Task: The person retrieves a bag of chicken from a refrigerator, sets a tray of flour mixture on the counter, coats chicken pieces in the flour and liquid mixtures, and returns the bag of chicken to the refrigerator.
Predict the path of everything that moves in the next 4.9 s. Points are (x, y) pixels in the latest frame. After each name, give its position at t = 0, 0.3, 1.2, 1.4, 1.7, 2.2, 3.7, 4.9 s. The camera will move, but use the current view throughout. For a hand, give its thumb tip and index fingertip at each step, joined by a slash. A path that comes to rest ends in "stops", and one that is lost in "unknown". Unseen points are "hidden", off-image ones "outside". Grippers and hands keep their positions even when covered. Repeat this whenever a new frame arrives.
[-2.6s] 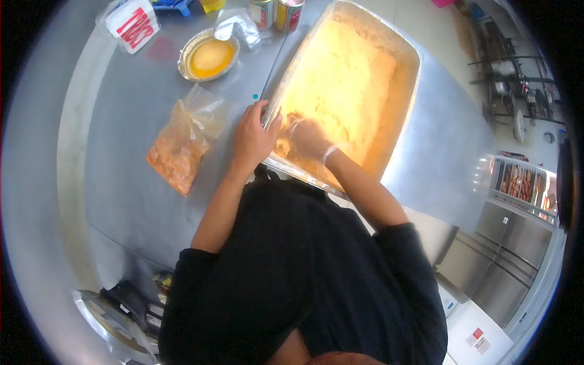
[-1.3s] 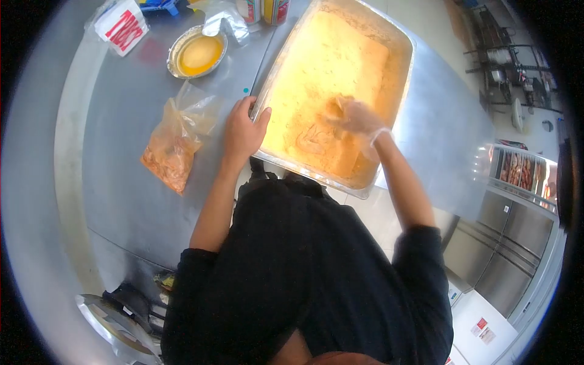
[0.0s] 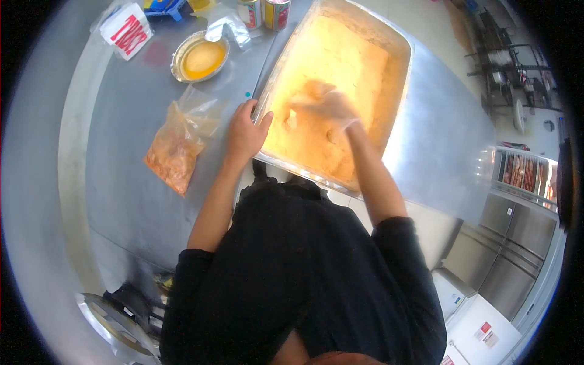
chicken piece: (316, 91) (286, 124) (308, 131) (313, 132) (323, 102) (341, 117) hidden (333, 107)
right hand: (301, 109)/(311, 86) (287, 133)/(288, 116) (309, 141)/(304, 117) (312, 129)/(311, 115) (315, 119)/(324, 108) (339, 126)/(336, 113) (294, 101)/(295, 91) (326, 93)/(328, 94)

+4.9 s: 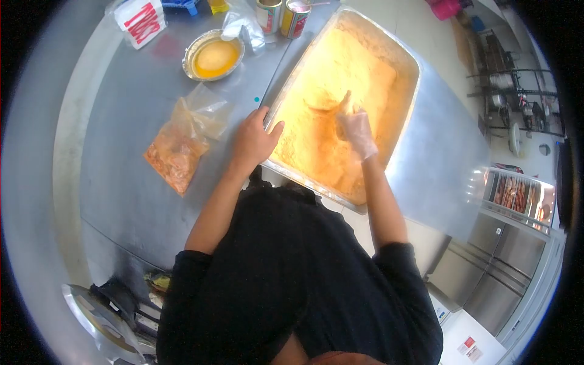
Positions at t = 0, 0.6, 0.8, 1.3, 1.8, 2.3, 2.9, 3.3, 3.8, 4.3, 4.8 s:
chicken piece: (341, 121) (321, 100) (320, 95) (346, 71) (349, 80) (349, 94) (343, 89) (345, 86) (341, 98) (336, 112) (328, 111)
right hand: (336, 107)/(337, 108) (322, 103)/(323, 88) (322, 104)/(324, 92) (332, 78)/(336, 64) (344, 87)/(340, 78) (345, 94)/(346, 93) (339, 90)/(342, 88) (340, 88)/(339, 86) (295, 154)/(281, 142) (349, 114)/(342, 101) (325, 113)/(329, 103)

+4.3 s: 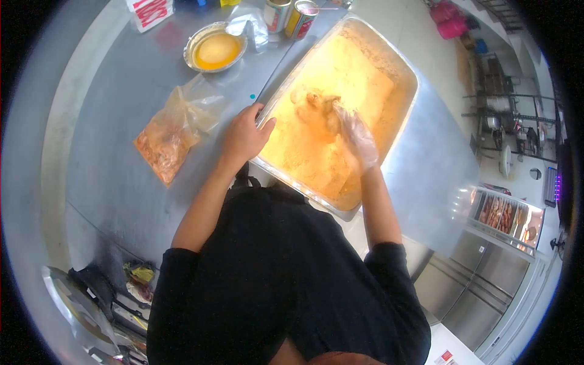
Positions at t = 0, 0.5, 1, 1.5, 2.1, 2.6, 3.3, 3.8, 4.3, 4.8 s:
chicken piece: (330, 117) (323, 115) (344, 110) (334, 97) (341, 100) (349, 103) (309, 104) (342, 95) (342, 99) (325, 96)
right hand: (344, 120)/(338, 107) (319, 117)/(325, 107) (338, 117)/(336, 102) (324, 100)/(328, 96) (339, 99)/(337, 94) (342, 102)/(345, 99) (305, 109)/(313, 101) (336, 95)/(336, 89) (335, 106)/(333, 93) (316, 102)/(317, 98)

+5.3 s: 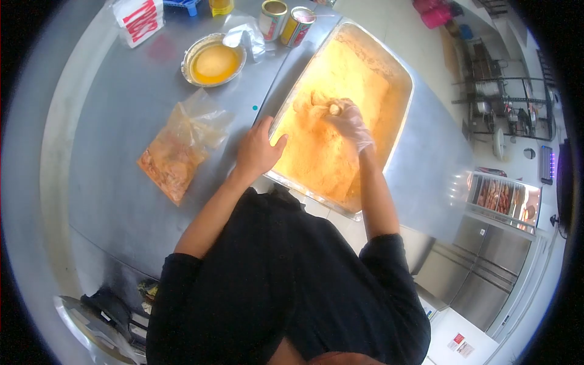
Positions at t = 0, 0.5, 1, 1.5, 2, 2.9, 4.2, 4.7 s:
chicken piece: (336, 109) (351, 109) (355, 106) (335, 104) (335, 108) (213, 65) (222, 54) (325, 80)
right hand: (326, 113)/(327, 107) (343, 109)/(342, 110) (348, 100)/(349, 104) (333, 106)/(331, 101) (327, 108)/(333, 112) (216, 61)/(212, 57) (214, 46)/(213, 45) (309, 86)/(308, 72)

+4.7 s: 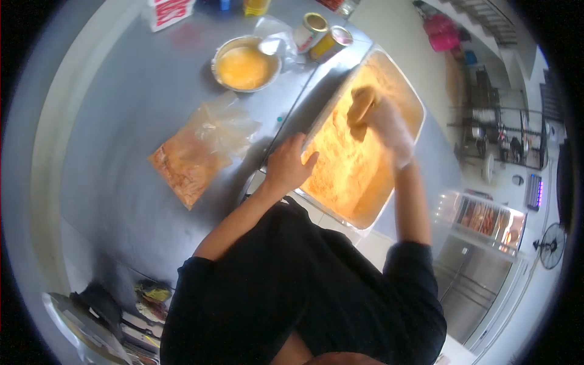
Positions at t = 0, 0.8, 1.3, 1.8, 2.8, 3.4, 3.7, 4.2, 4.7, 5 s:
chicken piece: (361, 110) (325, 170) (325, 170) (325, 170) (325, 170) (325, 170) (325, 170) (325, 170) (325, 170) (326, 179)
chicken piece: hidden (330, 118) (383, 150) (367, 81) (239, 63) (279, 49) (376, 101) (359, 140) (364, 160) (366, 170)
right hand: (352, 116)/(350, 101) (329, 124)/(327, 120) (380, 150)/(379, 147) (360, 88)/(353, 76) (243, 66)/(241, 59) (283, 57)/(277, 47) (376, 112)/(374, 97) (351, 137)/(355, 130) (324, 159)/(324, 149) (322, 183)/(319, 161)

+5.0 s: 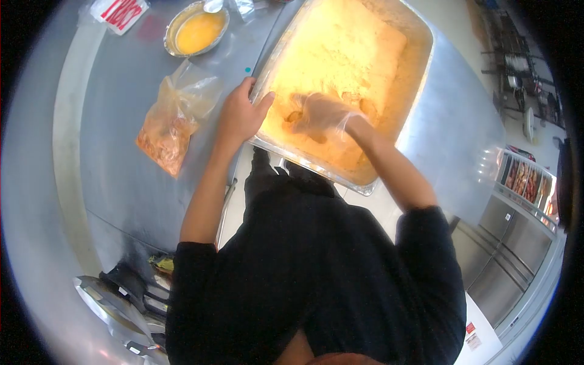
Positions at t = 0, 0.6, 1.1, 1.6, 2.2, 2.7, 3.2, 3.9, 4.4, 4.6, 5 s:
chicken piece: (304, 125) (309, 95) (300, 118) (270, 97) (270, 97) (270, 97) (269, 111) (259, 90) (277, 84) (284, 82) (306, 80)
chicken piece: (362, 107) (362, 107) (362, 107) (360, 105) hidden hidden hidden hidden hidden hidden (297, 102)
right hand: (296, 129)/(296, 105) (325, 97)/(328, 85) (300, 130)/(311, 120) (346, 93)/(352, 81) (299, 74)/(301, 69) (319, 114)/(325, 107) (312, 111)/(303, 99) (281, 96)/(295, 94) (288, 110)/(293, 88) (309, 99)/(307, 83) (311, 96)/(317, 87)

